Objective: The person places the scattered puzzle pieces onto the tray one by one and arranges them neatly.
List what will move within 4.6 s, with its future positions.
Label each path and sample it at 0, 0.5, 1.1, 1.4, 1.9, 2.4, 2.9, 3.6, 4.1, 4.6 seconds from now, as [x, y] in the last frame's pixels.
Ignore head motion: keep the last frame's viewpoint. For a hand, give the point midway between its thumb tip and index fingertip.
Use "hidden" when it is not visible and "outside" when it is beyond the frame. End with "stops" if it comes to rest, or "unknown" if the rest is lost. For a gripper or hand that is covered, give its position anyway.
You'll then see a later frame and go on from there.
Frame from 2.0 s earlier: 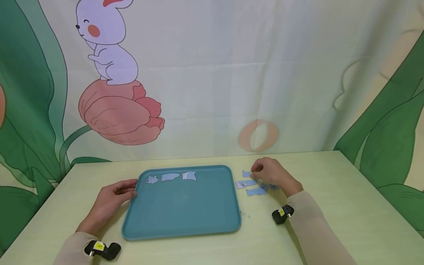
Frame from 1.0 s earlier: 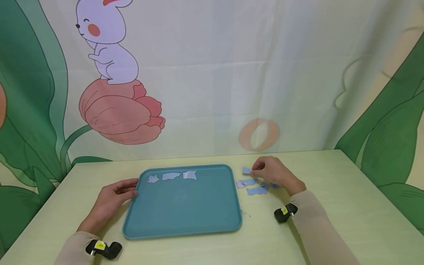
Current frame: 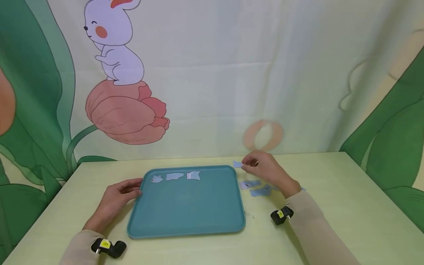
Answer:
short blue puzzle piece with pale end: [239, 165] [223, 163] [213, 170] [209, 175] stops
right hand: [240, 164] [225, 162] [216, 167] [213, 171] [212, 171] [212, 172] [213, 171] [227, 168] [240, 170] [249, 175]

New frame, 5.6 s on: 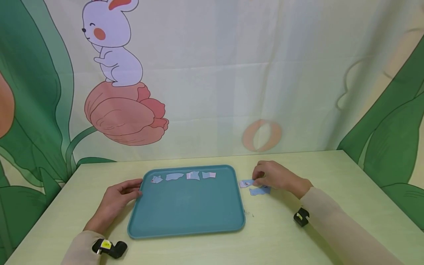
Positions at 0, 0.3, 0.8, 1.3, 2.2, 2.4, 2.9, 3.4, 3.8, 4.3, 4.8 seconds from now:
long blue puzzle piece with pink end: [248, 183] [248, 182] [250, 176] [238, 169] [185, 173] [174, 175] [159, 185] [156, 190] stops
right hand: [251, 179] [251, 179] [253, 173] [241, 168] [193, 169] [183, 172] [169, 180] [165, 185] [163, 185] [163, 185] [171, 181]

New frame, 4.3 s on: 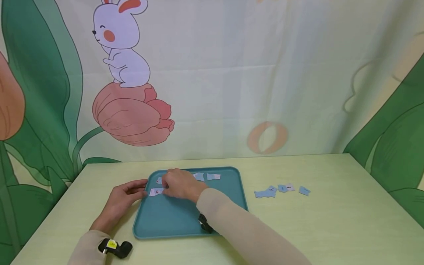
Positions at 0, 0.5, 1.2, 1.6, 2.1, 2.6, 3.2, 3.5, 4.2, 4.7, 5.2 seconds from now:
long jagged blue puzzle piece: [266, 193] [266, 193] [266, 193] [266, 193] [266, 193] [266, 193] [266, 194] [265, 193] [267, 191] [265, 183] [251, 179]
right hand: [168, 186] [175, 182] [213, 175] [233, 177] [256, 180] [266, 187] [265, 191] [265, 191] [266, 190] [264, 182] [251, 178]

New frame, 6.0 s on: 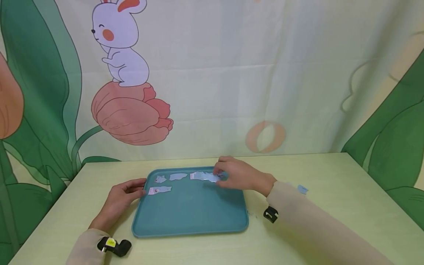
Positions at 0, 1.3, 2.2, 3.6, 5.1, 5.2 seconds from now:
long jagged blue puzzle piece: [211, 177] [185, 186] stops
right hand: [216, 176] [191, 183] [190, 186] [224, 174] [272, 171] [274, 172]

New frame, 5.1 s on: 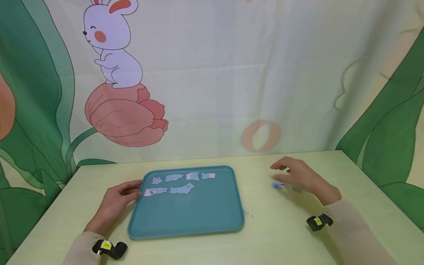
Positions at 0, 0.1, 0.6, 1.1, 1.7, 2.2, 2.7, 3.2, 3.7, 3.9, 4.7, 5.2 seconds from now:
half blue, half pink puzzle piece: [280, 185] [280, 185] [280, 185] [279, 185] [278, 184] [279, 184] [278, 183] [279, 183] [275, 179] [268, 177] [232, 176] [214, 179]
right hand: [268, 170] [269, 170] [273, 178] [275, 181] [275, 182] [276, 182] [277, 182] [277, 182] [272, 177] [265, 176] [234, 174] [217, 177]

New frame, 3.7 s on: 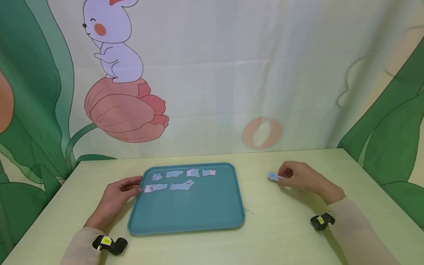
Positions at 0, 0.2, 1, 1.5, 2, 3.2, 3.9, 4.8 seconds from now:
half blue, half pink puzzle piece: [276, 177] [269, 175] [232, 174] [215, 176] [207, 182] stops
right hand: [273, 175] [266, 174] [234, 172] [218, 175] [210, 179] [209, 179] [238, 169] [270, 163]

